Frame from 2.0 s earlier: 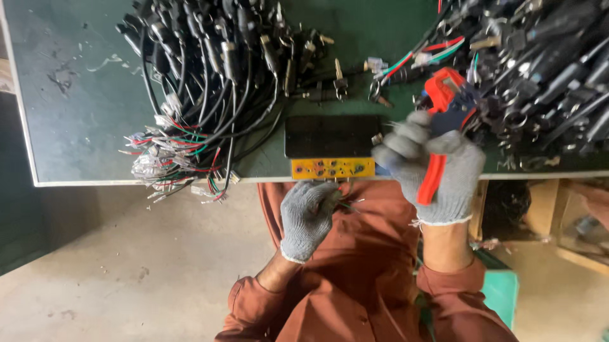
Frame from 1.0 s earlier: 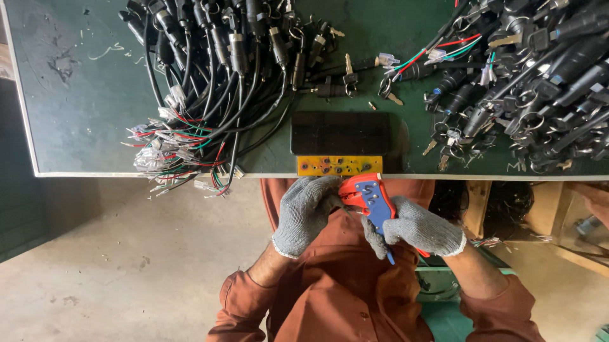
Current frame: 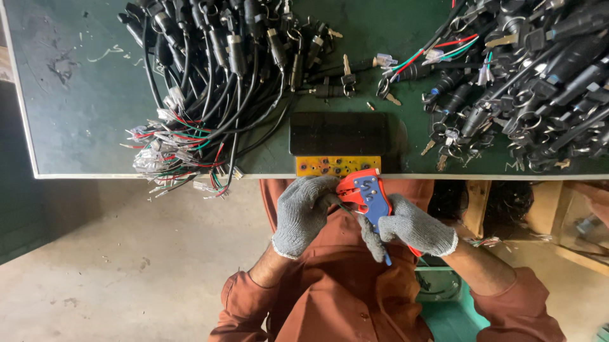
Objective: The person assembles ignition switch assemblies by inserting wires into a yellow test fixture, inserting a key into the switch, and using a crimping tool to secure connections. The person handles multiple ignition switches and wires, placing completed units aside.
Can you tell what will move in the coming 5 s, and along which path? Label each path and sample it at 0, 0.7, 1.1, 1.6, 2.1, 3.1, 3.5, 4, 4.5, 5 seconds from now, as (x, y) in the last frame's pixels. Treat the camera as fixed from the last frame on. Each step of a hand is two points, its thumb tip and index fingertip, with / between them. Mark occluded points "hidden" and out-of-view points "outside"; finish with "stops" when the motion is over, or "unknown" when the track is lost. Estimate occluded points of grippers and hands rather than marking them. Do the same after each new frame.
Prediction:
red and blue wire stripper: (371, 199) (369, 202) (382, 191) (367, 198) (371, 206) (370, 206) (373, 205) (381, 201) (370, 213) (376, 208)
left hand: (335, 195)/(333, 180) (336, 200)/(336, 177) (329, 196)/(331, 176) (323, 199)/(332, 187) (329, 198)/(334, 188) (337, 202)/(332, 183) (338, 204)/(332, 187) (336, 202)/(331, 194) (328, 207)/(334, 197) (329, 208)/(335, 196)
right hand: (382, 236)/(368, 230) (379, 232)/(376, 235) (391, 226)/(372, 215) (378, 237)/(349, 215) (379, 235)/(367, 237) (380, 237)/(370, 239) (384, 240)/(378, 241) (394, 239)/(379, 236) (393, 249)/(366, 231) (366, 228)/(364, 236)

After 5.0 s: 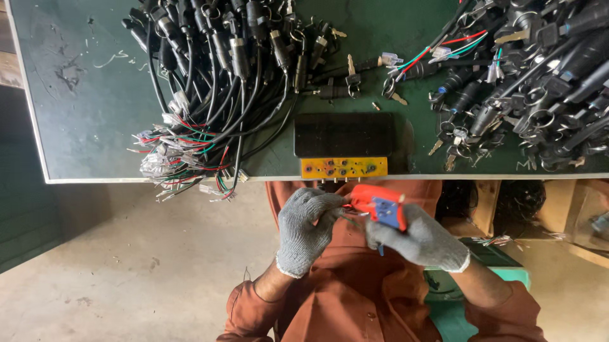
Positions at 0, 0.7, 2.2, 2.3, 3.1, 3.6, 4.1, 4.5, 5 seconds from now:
red and blue wire stripper: (383, 209) (375, 214) (493, 154) (439, 138) (373, 53) stops
black ignition switch with wires: (343, 212) (343, 217) (336, 216) (338, 213) (351, 215) (520, 234) hidden hidden hidden
left hand: (335, 209)/(341, 197) (337, 214)/(342, 202) (328, 210)/(329, 203) (334, 212)/(334, 204) (378, 267)/(389, 265) (271, 152)/(268, 144) (276, 153)/(275, 143) (286, 154)/(284, 144) (286, 149)/(283, 140)
right hand: (373, 229)/(371, 237) (364, 233)/(363, 236) (442, 165)/(439, 163) (417, 162)/(420, 151) (358, 247)/(351, 215) (490, 216)/(491, 229) (571, 127)/(601, 116) (463, 169)/(467, 165) outside

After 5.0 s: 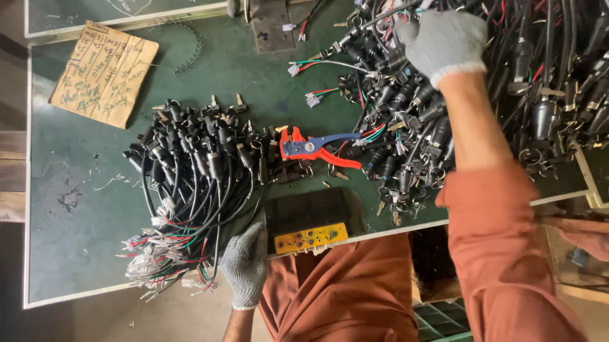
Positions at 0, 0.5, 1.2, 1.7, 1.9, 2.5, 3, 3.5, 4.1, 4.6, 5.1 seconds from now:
black ignition switch with wires: (411, 46) (459, 64) (343, 265) (336, 272) (335, 280) (329, 274) (328, 271) (324, 277) (322, 274) stops
left hand: (263, 233)/(259, 225) (263, 232)/(260, 224) (326, 275)/(334, 259) (323, 265)/(325, 267) (322, 266)/(322, 268) (317, 258)/(317, 262) (318, 265)/(316, 262) (313, 258)/(305, 275) (307, 270)/(308, 269) (308, 261)/(304, 277) (322, 270)/(310, 275)
right hand: (401, 21)/(430, 36) (510, 15)/outside (350, 270)/(345, 261) (345, 269)/(341, 261) (344, 267)/(336, 267) (337, 261)/(334, 264) (335, 258)/(333, 263) (324, 269)/(326, 267) (325, 268)/(325, 265) (318, 269)/(323, 274) (317, 274)/(317, 268)

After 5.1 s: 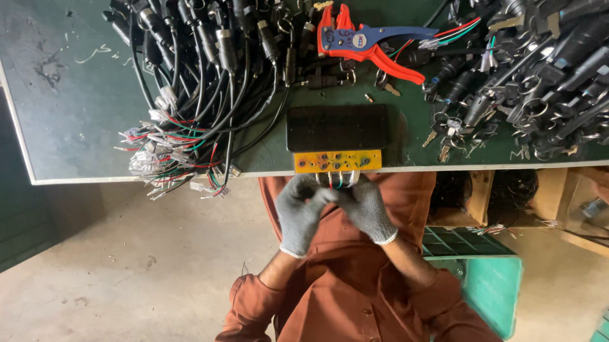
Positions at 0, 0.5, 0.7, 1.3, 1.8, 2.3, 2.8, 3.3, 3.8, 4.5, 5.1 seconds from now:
black ignition switch with wires: (337, 190) (411, 189) (343, 248) (331, 221) (334, 220) (338, 218) (342, 222) (329, 224) (333, 223) (334, 216) (338, 204)
black-headed keys on a ring: hidden hidden hidden (390, 207) (372, 219) (361, 220) (356, 235) (354, 233) (354, 230) (378, 215) (359, 191)
left hand: (337, 192)/(324, 194) (351, 185)/(323, 184) (343, 184)/(321, 183) (341, 217)/(347, 202) (346, 220)/(355, 214) (358, 249)/(357, 205) (343, 183)/(335, 186) (318, 183)/(318, 179) (352, 227)/(356, 207) (348, 213)/(343, 208) (317, 179)/(314, 175)
right hand: (330, 191)/(330, 186) (442, 188)/(439, 173) (370, 244)/(377, 246) (388, 216)/(389, 205) (371, 212)/(373, 205) (362, 223)/(362, 210) (357, 229)/(350, 216) (353, 226)/(350, 215) (357, 225)/(357, 224) (361, 214)/(364, 222) (331, 192)/(329, 191)

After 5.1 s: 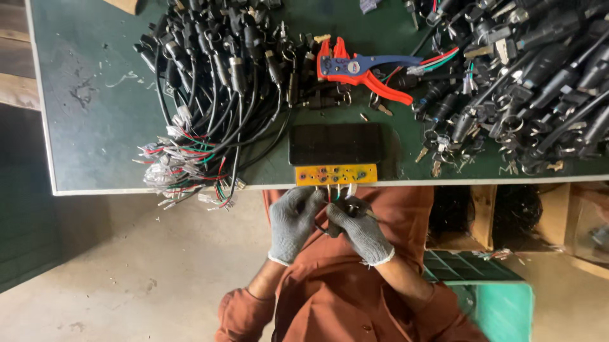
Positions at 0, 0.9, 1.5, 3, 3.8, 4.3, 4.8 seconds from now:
black ignition switch with wires: (339, 220) (361, 242) (401, 261) hidden hidden hidden hidden
left hand: (318, 195)/(315, 191) (351, 261)/(349, 243) (354, 292)/(346, 280) (268, 154)/(262, 145) (275, 153)/(273, 145) (280, 155)/(277, 146) (273, 157)/(269, 146)
right hand: (333, 209)/(331, 208) (353, 260)/(351, 259) (366, 261)/(367, 265) (568, 138)/(579, 139) (415, 235)/(411, 234) outside (558, 62)/(572, 68)

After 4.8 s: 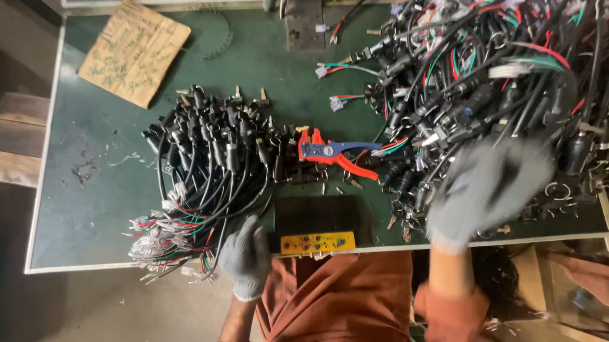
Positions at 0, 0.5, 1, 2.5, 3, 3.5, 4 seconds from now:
black ignition switch with wires: (519, 133) (341, 275) (335, 280) (327, 276) (328, 277) (328, 270) (320, 270)
left hand: (258, 227)/(254, 217) (332, 284)/(341, 274) (330, 282)/(329, 280) (312, 268)/(315, 273) (315, 266)/(315, 270) (333, 292)/(336, 267) (307, 262)/(314, 264)
right hand: (480, 149)/(491, 153) (344, 280)/(328, 268) (345, 269)/(335, 270) (338, 261)/(335, 262) (342, 265)/(341, 267) (362, 269)/(338, 269) (319, 267)/(319, 262)

